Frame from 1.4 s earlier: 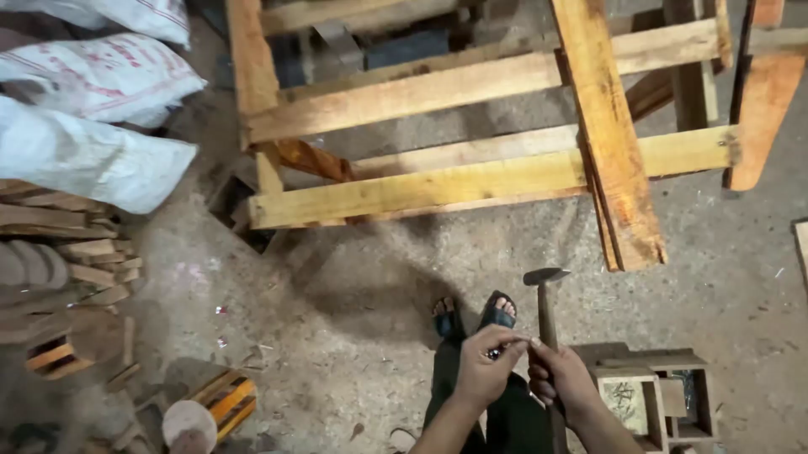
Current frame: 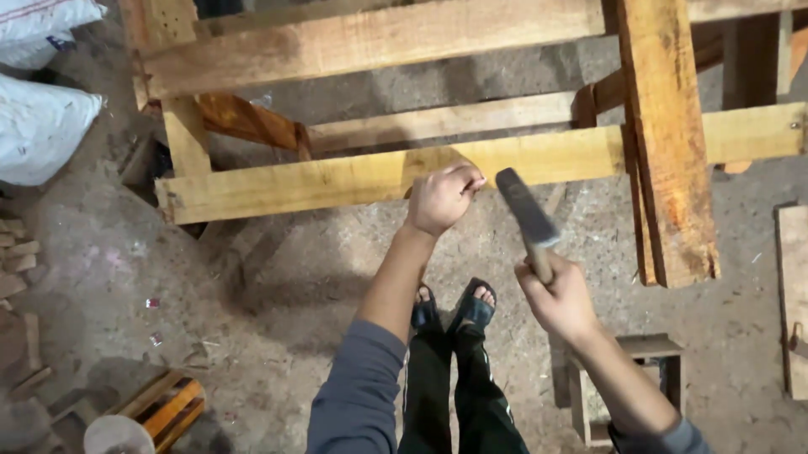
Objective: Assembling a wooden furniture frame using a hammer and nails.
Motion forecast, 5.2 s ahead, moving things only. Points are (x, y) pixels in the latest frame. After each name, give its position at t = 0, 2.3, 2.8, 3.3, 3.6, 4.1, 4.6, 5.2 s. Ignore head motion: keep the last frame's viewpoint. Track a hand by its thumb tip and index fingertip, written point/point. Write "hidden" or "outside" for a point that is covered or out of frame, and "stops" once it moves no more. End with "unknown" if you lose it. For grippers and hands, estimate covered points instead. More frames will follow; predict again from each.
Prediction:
hammer with wooden handle: (535, 250) outside stops
yellow-orange wooden plank: (667, 120) (697, 76) (738, 197) (624, 256) outside outside outside (745, 112)
right hand: (520, 268)/(525, 274) (648, 211)/(686, 189) (662, 407)/(690, 361) (613, 420)/(643, 389) (633, 154)/(677, 132) (638, 137)/(655, 106) (627, 136)/(642, 114) (667, 307)/(664, 286)

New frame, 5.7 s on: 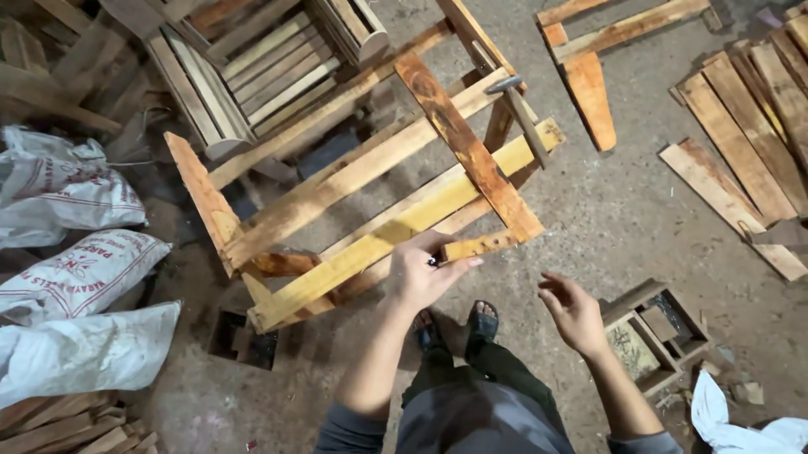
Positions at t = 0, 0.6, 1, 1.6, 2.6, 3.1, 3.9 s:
yellow-orange wooden plank: (477, 248) (458, 336) (425, 327) (407, 280) (424, 257) (416, 253) (430, 278)
bunch of nails: (433, 261) hidden hidden (378, 267) hidden hidden hidden
left hand: (476, 260)/(460, 248) (468, 380)/(466, 369) (448, 377)/(435, 352) (387, 259)/(379, 257) (419, 256)/(414, 255) (410, 254)/(403, 241) (421, 259)/(419, 263)
right hand: (545, 294)/(549, 275) (474, 332)/(460, 346) (439, 335)/(430, 348) (435, 295)/(426, 302) (442, 309)/(432, 311) (442, 306)/(435, 306) (450, 307)/(443, 306)

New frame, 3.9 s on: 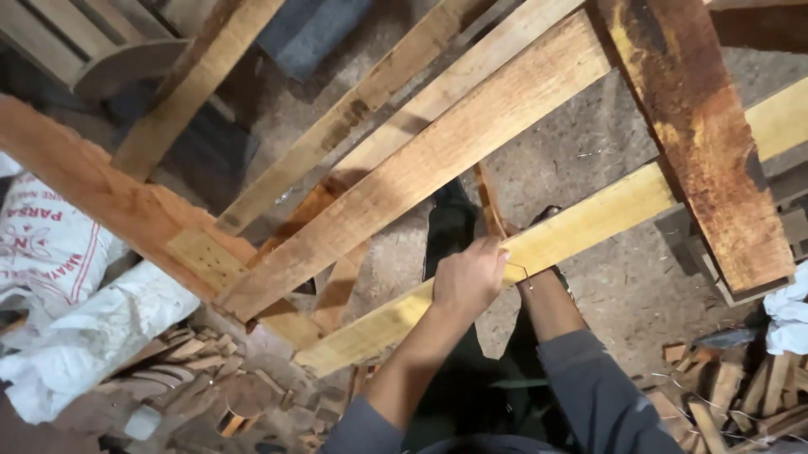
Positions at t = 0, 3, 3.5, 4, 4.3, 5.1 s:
hammer with wooden handle: hidden hidden hidden hidden (644, 263) (773, 352)
right hand: (507, 221)/(496, 221) (511, 282)/(515, 253) unknown

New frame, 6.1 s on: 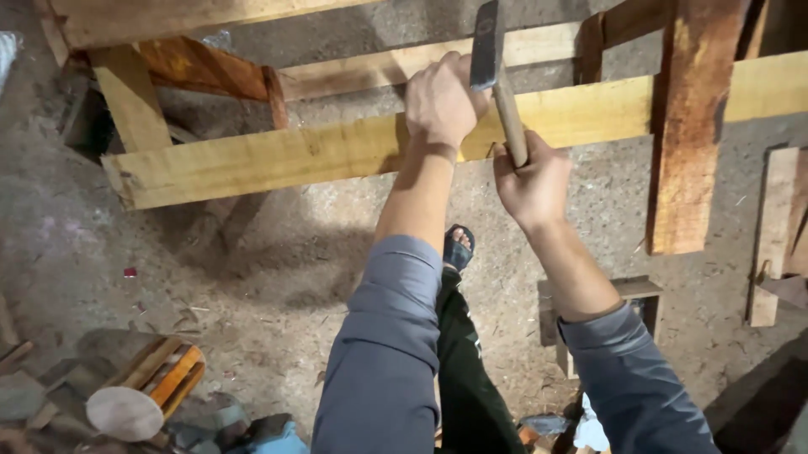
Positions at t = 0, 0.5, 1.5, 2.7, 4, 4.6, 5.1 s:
hammer with wooden handle: (505, 107) (570, 210) (706, 361) (519, 196) (578, 162) (470, 198) (470, 193)
left hand: (480, 76)/(476, 71) (479, 58)/(470, 67) (476, 59)/(469, 67) (475, 49)/(466, 61) (486, 80)/(458, 83) (483, 93)/(453, 98) (481, 96)/(451, 100)
right hand: (501, 145)/(508, 142) (529, 234)/(530, 249) (539, 258)/(535, 255) (524, 236)/(526, 237) (540, 205)/(539, 212) (469, 157)/(462, 174) (474, 156)/(470, 175)

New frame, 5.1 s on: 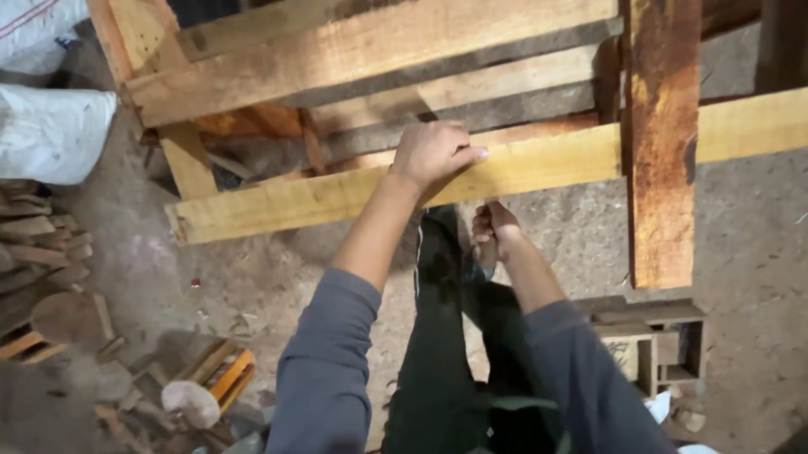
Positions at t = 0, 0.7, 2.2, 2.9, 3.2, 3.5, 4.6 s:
hammer with wooden handle: (487, 233) (524, 272) (558, 223) (514, 205) (529, 207) (754, 268) (797, 324)
left hand: (483, 159)/(458, 160) (511, 286)/(512, 293) (465, 152)/(461, 144) (471, 156)/(472, 151) (433, 115)/(427, 117) (434, 112)/(424, 120) (428, 119)/(423, 117)
right hand: (491, 198)/(487, 217) (507, 310)/(505, 302) (541, 249)/(543, 254) (522, 240)/(529, 238) (521, 241)/(531, 253) (555, 249)/(548, 245) (549, 259)/(532, 256)

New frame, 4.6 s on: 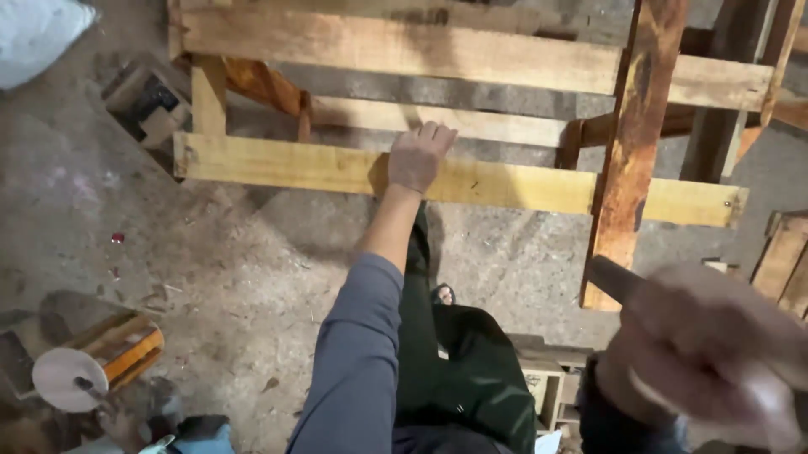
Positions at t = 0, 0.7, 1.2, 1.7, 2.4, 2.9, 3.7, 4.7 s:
hammer with wooden handle: (720, 330) (535, 281) (557, 282) (549, 284) (554, 239) (553, 226) (527, 223) (522, 223)
bunch of nails: hidden (427, 291) (461, 248) (460, 230) (483, 251) (451, 200) hidden hidden
steel nail: hidden hidden hidden hidden hidden (488, 194) (481, 172) (481, 171)
left hand: (450, 129)/(445, 125) (413, 262)/(426, 265) (453, 230)/(453, 227) (458, 208)/(453, 206) (479, 226)/(488, 229) (482, 196)/(479, 198) (493, 163)/(489, 157) (460, 135)/(452, 136)
right hand: (557, 263)/(543, 258) (516, 302)/(517, 313) (533, 305)/(533, 318) (526, 307)/(525, 318) (505, 264)/(498, 270) (525, 245)/(508, 247) (509, 254)/(512, 263) (514, 262)/(518, 269)

